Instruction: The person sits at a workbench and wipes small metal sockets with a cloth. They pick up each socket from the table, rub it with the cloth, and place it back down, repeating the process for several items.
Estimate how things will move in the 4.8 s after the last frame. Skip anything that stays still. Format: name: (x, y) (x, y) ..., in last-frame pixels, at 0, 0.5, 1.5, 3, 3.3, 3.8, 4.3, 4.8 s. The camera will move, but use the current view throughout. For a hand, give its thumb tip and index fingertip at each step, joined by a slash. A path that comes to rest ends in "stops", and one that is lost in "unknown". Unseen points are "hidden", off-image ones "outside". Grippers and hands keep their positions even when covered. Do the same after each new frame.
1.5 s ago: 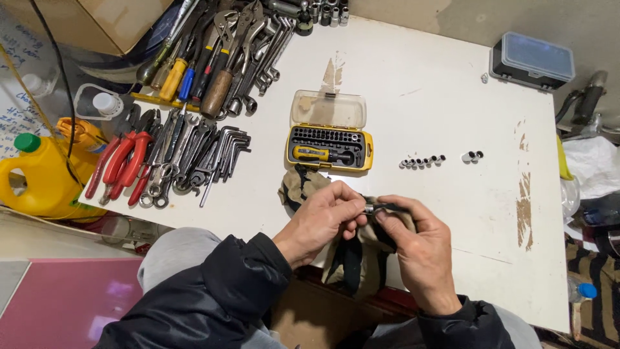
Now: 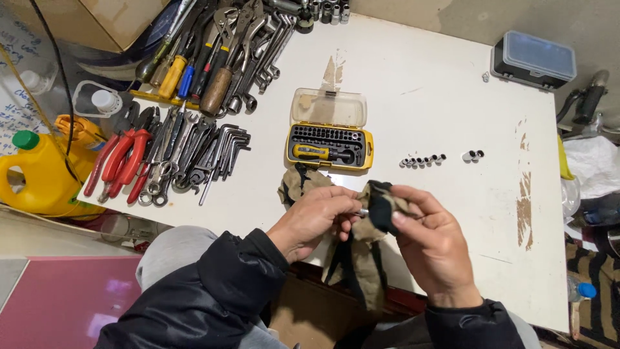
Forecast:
left hand: (359, 207)/(358, 208) (360, 220)/(367, 226) (362, 207)/(370, 211) (367, 213)/(370, 213) (367, 207)/(365, 216) (372, 202)/(369, 205) (371, 203)/(370, 206) (370, 210)/(369, 207)
right hand: (394, 220)/(393, 190) (375, 219)/(370, 204) (374, 223)/(370, 218) (381, 224)/(382, 217) (382, 227)/(380, 219) (381, 213)/(382, 208) (376, 218)/(375, 207) (381, 219)/(382, 206)

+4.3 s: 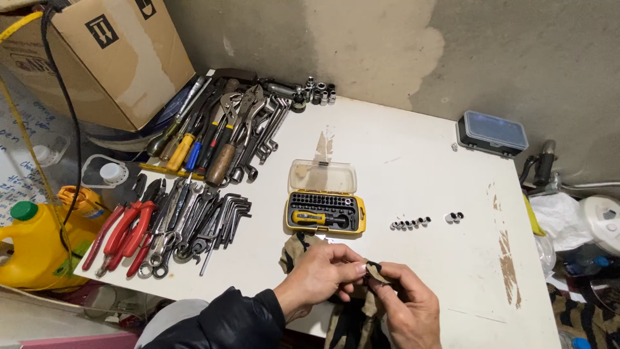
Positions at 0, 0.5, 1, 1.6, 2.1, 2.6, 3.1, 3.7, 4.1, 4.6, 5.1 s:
left hand: (367, 267)/(366, 270) (366, 274)/(365, 270) (365, 276)/(365, 278) (366, 275)/(365, 278) (369, 281)/(370, 271) (366, 271)/(365, 281) (366, 274)/(365, 272) (366, 274)/(362, 280) (368, 277)/(365, 284) (367, 284)/(362, 289) (361, 280)/(349, 282)
right hand: (373, 281)/(370, 270) (376, 282)/(376, 269) (374, 285)/(373, 273) (374, 285)/(373, 278) (377, 282)/(376, 266) (377, 284)/(373, 272) (378, 279)/(374, 269) (383, 284)/(375, 277) (377, 286)/(368, 278) (378, 293)/(369, 286) (375, 293)/(369, 284)

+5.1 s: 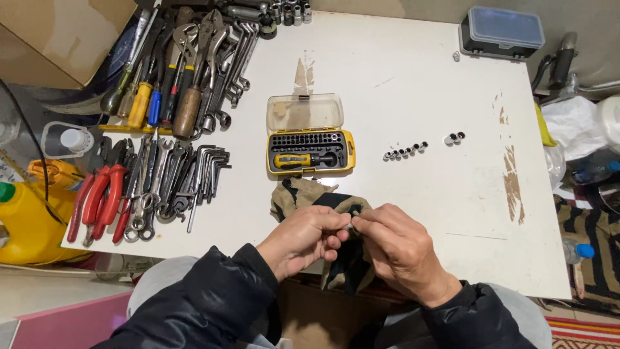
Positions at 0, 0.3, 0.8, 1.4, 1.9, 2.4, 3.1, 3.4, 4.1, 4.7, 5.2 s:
small metal socket: (349, 225) (353, 215) (351, 214) (350, 225) hidden hidden hidden hidden hidden hidden (347, 205)
left hand: (351, 218)/(338, 222) (351, 212)/(347, 217) (349, 208)/(344, 215) (352, 218)/(341, 224) (353, 219)/(348, 226) (354, 224)/(347, 233) (351, 224)/(343, 233) (350, 223)/(344, 231) (351, 225)/(345, 232) (352, 221)/(350, 226) (341, 201)/(357, 201)
right hand: (362, 231)/(355, 223) (376, 207)/(378, 196) (367, 221)/(361, 210) (372, 226)/(360, 216) (365, 227)/(364, 222) (367, 237)/(366, 224) (369, 235)/(355, 228) (361, 234)/(356, 228) (361, 236)/(357, 229) (365, 232)/(366, 221) (377, 215)/(372, 199)

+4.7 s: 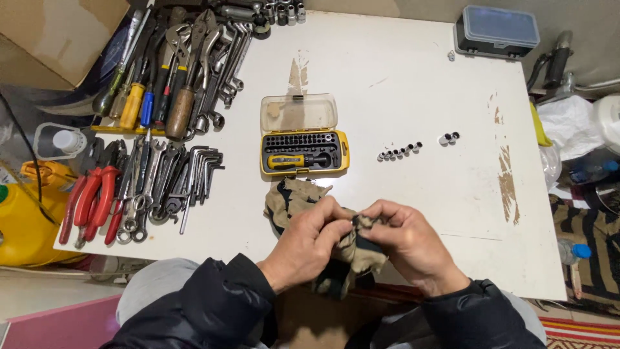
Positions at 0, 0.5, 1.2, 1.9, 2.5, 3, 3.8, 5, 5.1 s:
left hand: (347, 223)/(345, 228) (336, 202)/(353, 202) (333, 197)/(342, 194) (340, 202)/(340, 196) (343, 213)/(344, 215) (341, 221)/(338, 223) (341, 228)/(337, 226) (339, 226)/(336, 221) (345, 221)/(340, 227)
right hand: (361, 233)/(362, 222) (373, 216)/(368, 200) (387, 198)/(392, 186) (372, 201)/(375, 187) (359, 228)/(350, 209) (358, 229)/(355, 217) (360, 236)/(358, 233) (359, 238)/(353, 229) (354, 236)/(354, 233)

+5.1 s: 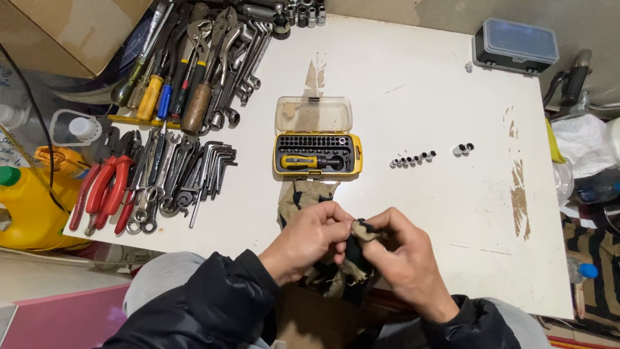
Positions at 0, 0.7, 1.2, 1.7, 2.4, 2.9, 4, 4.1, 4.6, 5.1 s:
tan and black cloth: (349, 252) (354, 258) (351, 254) (350, 257) (352, 258) (353, 258) (347, 259) (356, 251) (356, 223) (347, 226)
small metal socket: hidden hidden hidden hidden hidden hidden (361, 219) (353, 214) (340, 206) (340, 202)
left hand: (355, 226)/(350, 232) (360, 234)/(354, 236) (346, 233)/(349, 228) (349, 228)/(344, 229) (353, 230)/(352, 227) (356, 223)/(357, 230) (357, 216)/(361, 212) (348, 212)/(356, 209) (337, 204)/(343, 198) (335, 198)/(340, 193)
right hand: (364, 242)/(365, 239) (370, 239)/(383, 243) (361, 238)/(358, 225) (362, 232)/(364, 217) (360, 232)/(356, 227) (361, 230)/(358, 232) (380, 213)/(372, 205) (408, 202)/(395, 193) (325, 285)/(339, 247) (346, 253)/(355, 259)

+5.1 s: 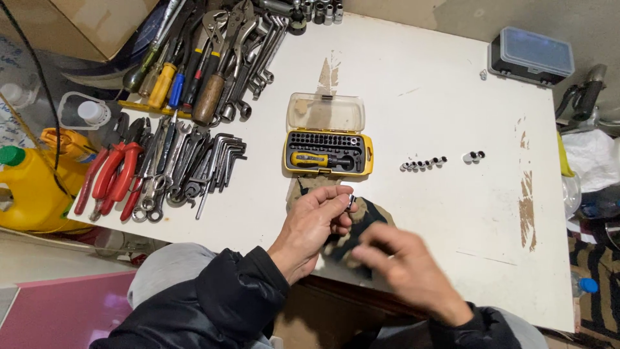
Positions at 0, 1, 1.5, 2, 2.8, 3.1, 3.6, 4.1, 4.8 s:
tan and black cloth: (356, 225) (376, 219) (364, 214) (356, 217) (354, 218) (354, 227) (347, 231) (356, 238) (360, 241)
small metal socket: (351, 201) (369, 219) hidden hidden hidden hidden hidden hidden hidden
left hand: (347, 197)/(352, 192) (369, 218)/(367, 222) (365, 228)/(376, 218) (365, 211)/(356, 222) (359, 218)/(362, 218) (363, 220)/(356, 227) (343, 235)/(357, 233) (364, 228)/(361, 235) (358, 233)/(354, 235)
right hand: (354, 252)/(363, 258) (394, 211)/(397, 210) (382, 214)/(378, 204) (376, 220)/(367, 202) (372, 228)/(372, 212) (372, 230)/(372, 224) (367, 239)/(365, 233) (380, 236)/(388, 237) (374, 235)/(387, 237)

